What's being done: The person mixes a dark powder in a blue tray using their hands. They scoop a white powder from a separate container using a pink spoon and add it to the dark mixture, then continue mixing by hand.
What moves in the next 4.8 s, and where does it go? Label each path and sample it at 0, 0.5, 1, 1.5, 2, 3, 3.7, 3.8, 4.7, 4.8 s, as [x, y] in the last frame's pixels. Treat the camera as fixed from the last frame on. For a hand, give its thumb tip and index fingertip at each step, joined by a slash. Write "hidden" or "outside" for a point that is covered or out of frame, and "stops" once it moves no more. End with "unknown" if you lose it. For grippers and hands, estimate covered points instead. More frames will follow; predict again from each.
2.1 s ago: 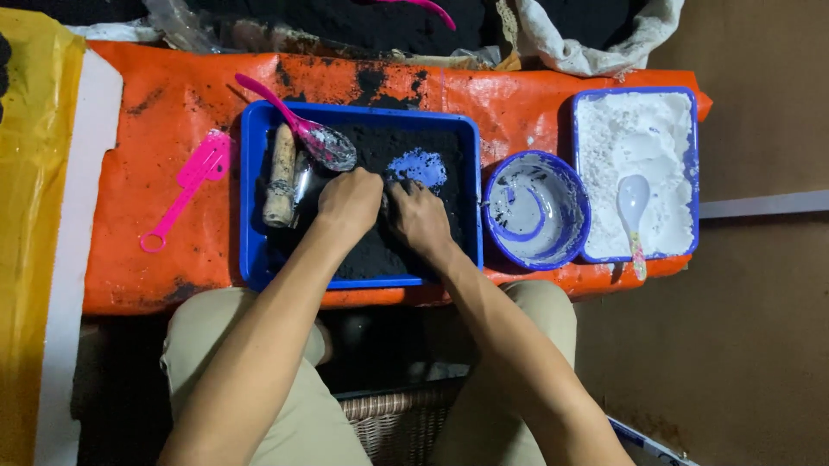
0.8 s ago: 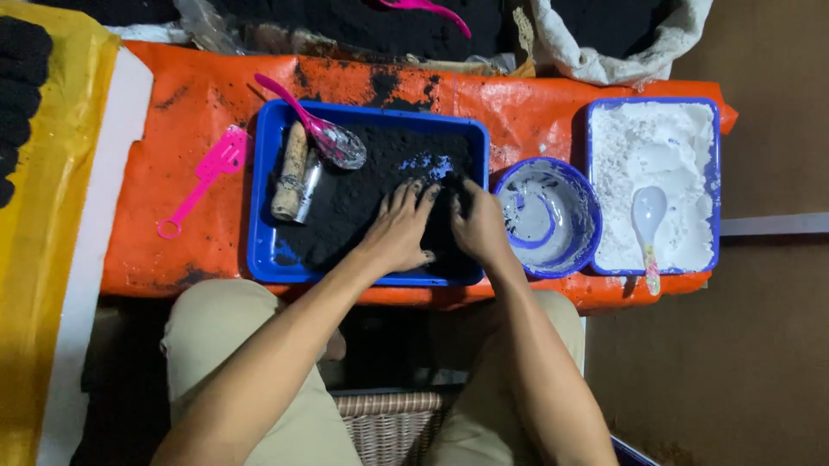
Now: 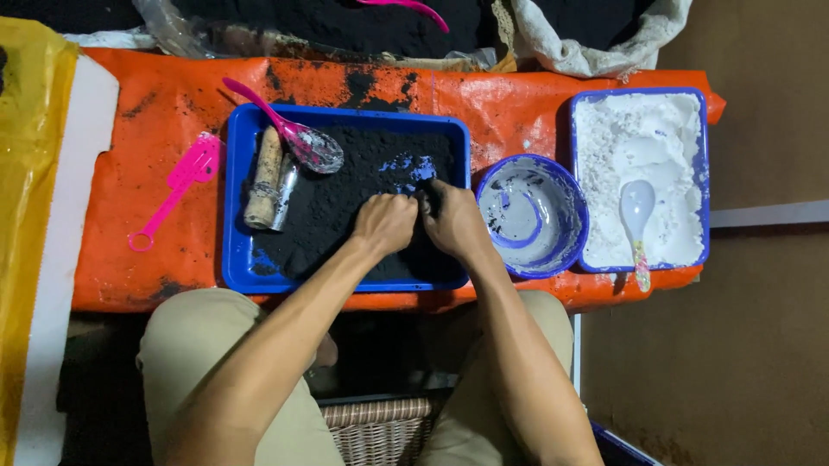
dark powder mixture: [365, 202] [365, 205] [365, 206] [364, 211] [355, 215] [358, 209] stops
left hand: [411, 212]/[407, 217] [393, 203]/[399, 177] [400, 227]/[400, 186] [350, 192]/[355, 181] [341, 175]/[340, 170] [336, 205]/[335, 204] [340, 193]/[336, 196] [337, 194]/[329, 172] [354, 177]/[357, 170] [354, 168]/[357, 167]
right hand: [424, 203]/[422, 197] [421, 197]/[417, 198] [420, 197]/[417, 194] [375, 213]/[385, 186] [368, 211]/[366, 204] [361, 236]/[361, 199] [360, 246]/[353, 200] [356, 229]/[350, 203] [343, 225]/[359, 191] [347, 211]/[358, 188]

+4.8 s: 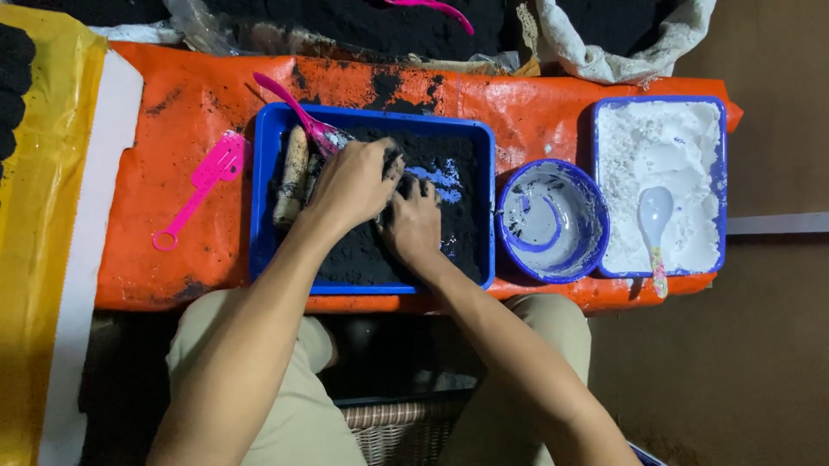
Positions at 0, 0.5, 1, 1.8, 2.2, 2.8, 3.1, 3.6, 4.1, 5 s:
left hand: [394, 173]/[395, 172] [392, 201]/[392, 178] [438, 245]/[437, 183] [433, 217]/[431, 217] [425, 252]/[430, 184] [376, 202]/[380, 180] [376, 203]/[375, 181] [369, 196]/[371, 181] [370, 193]/[365, 187] [375, 195]/[371, 190]
right hand: [379, 215]/[390, 192] [415, 205]/[418, 192] [448, 207]/[455, 184] [448, 213]/[449, 208] [439, 198]/[439, 190] [393, 226]/[390, 215] [418, 262]/[412, 209] [376, 212]/[422, 155] [390, 201]/[393, 190] [403, 232]/[402, 203]

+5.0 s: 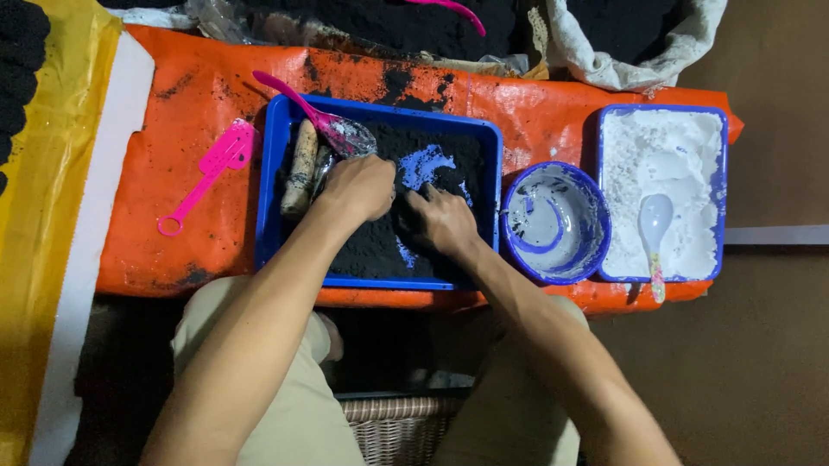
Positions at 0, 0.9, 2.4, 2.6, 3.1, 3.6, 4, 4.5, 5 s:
dark powder mixture: [395, 207] [404, 207] [408, 204] [412, 205] [407, 207] [412, 213] [410, 214] [404, 209] [400, 210]
left hand: [386, 188]/[382, 183] [449, 182]/[433, 193] [449, 224]/[444, 216] [472, 238]/[468, 172] [425, 227]/[430, 191] [439, 247]/[435, 207] [383, 211]/[367, 192] [355, 220]/[344, 207] [365, 205]/[356, 183]
right hand: [410, 226]/[411, 198] [438, 200]/[442, 189] [497, 171]/[496, 187] [500, 169]/[495, 170] [453, 181]/[452, 183] [451, 200]/[450, 195] [394, 249]/[395, 200] [412, 234]/[418, 200] [419, 247]/[410, 218]

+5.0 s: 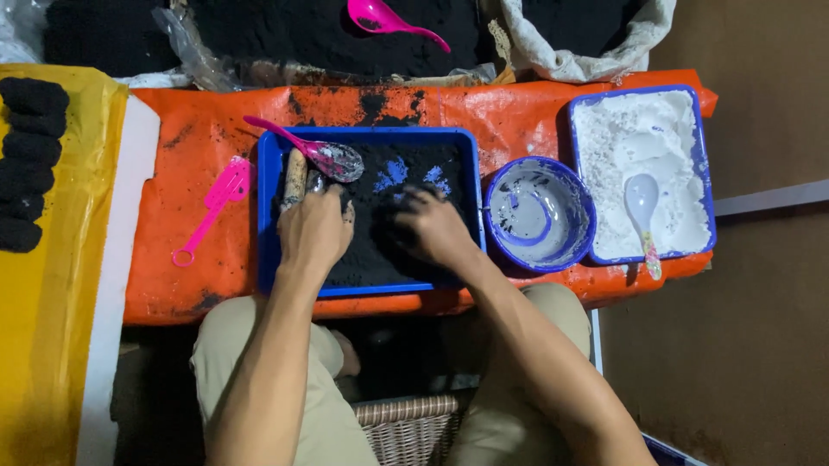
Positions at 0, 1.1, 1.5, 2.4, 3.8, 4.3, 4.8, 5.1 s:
left hand: [345, 213]/[336, 195] [359, 217]/[357, 202] [363, 218]/[360, 205] [362, 212]/[360, 207] [394, 238]/[390, 189] [398, 211]/[396, 199] [389, 210]/[393, 193] [395, 207]/[397, 189]
right hand: [405, 248]/[393, 222] [419, 225]/[442, 190] [425, 248]/[433, 214] [393, 215]/[386, 197] [402, 214]/[405, 205] [423, 217]/[420, 206] [429, 223]/[421, 197] [433, 221]/[427, 199]

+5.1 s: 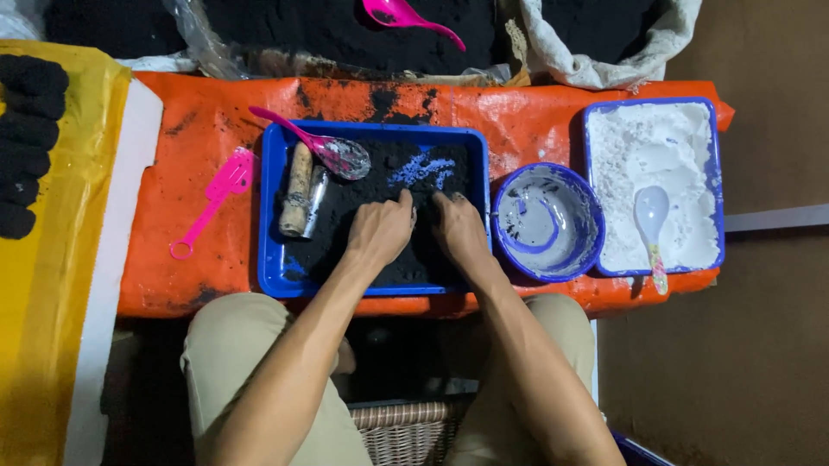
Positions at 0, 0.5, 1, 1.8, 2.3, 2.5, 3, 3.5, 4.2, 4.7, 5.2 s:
pink spoon coated with white paste: [317, 145] [317, 145] [317, 145] [310, 139] [378, 163] [406, 172] [515, 203] [597, 225] [560, 246] [552, 251] [560, 250]
left hand: [401, 211]/[404, 191] [401, 208]/[398, 224] [396, 209]/[391, 226] [403, 213]/[398, 222] [434, 253]/[420, 206] [447, 258]/[425, 216] [448, 230]/[439, 217] [524, 168]/[519, 172] [519, 184]/[522, 183] [531, 179]/[532, 172] [543, 170]/[534, 174]
right hand: [438, 226]/[434, 202] [445, 224]/[443, 208] [425, 184]/[412, 170] [289, 119]/[308, 133] [377, 137]/[382, 140] [416, 160]/[406, 155] [533, 218]/[530, 208] [603, 250]/[602, 249] [590, 265]/[578, 252] [577, 289]/[570, 265] [591, 274]/[585, 274]

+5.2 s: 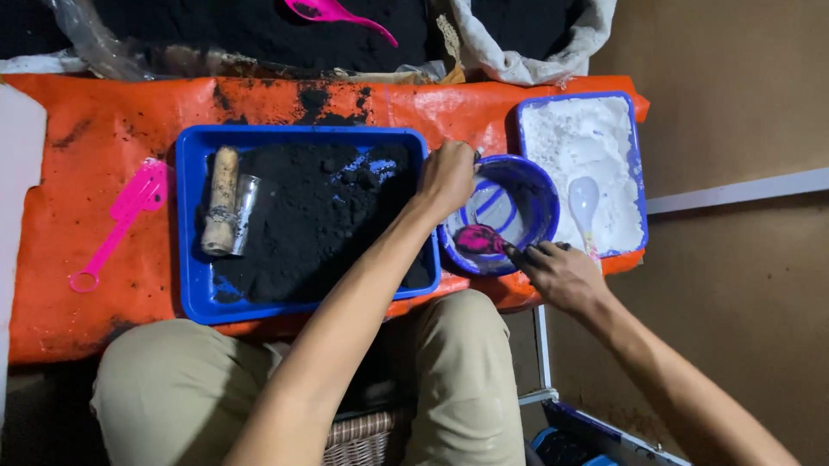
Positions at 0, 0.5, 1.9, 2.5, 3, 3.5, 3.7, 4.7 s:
pink spoon coated with white paste: [500, 246] [500, 239] [538, 204] [547, 214] [510, 256] [495, 234] [504, 226] [400, 233]
round blue bowl of white paste: [499, 215] [499, 217] [509, 223] [514, 219] [510, 215] [512, 215] [517, 215] [485, 220]
left hand: [478, 168]/[470, 172] [476, 179]/[472, 173] [491, 189]/[486, 189] [482, 189]/[482, 188] [482, 184]/[474, 186] [476, 184]/[469, 190] [478, 177]/[464, 185] [315, 212]/[309, 207]
right hand: [530, 268]/[524, 268] [523, 276]/[513, 250] [564, 236]/[555, 216] [576, 255]/[569, 229] [522, 288]/[522, 280] [506, 238]/[502, 250] [518, 234]/[522, 250] [420, 277]/[419, 255]

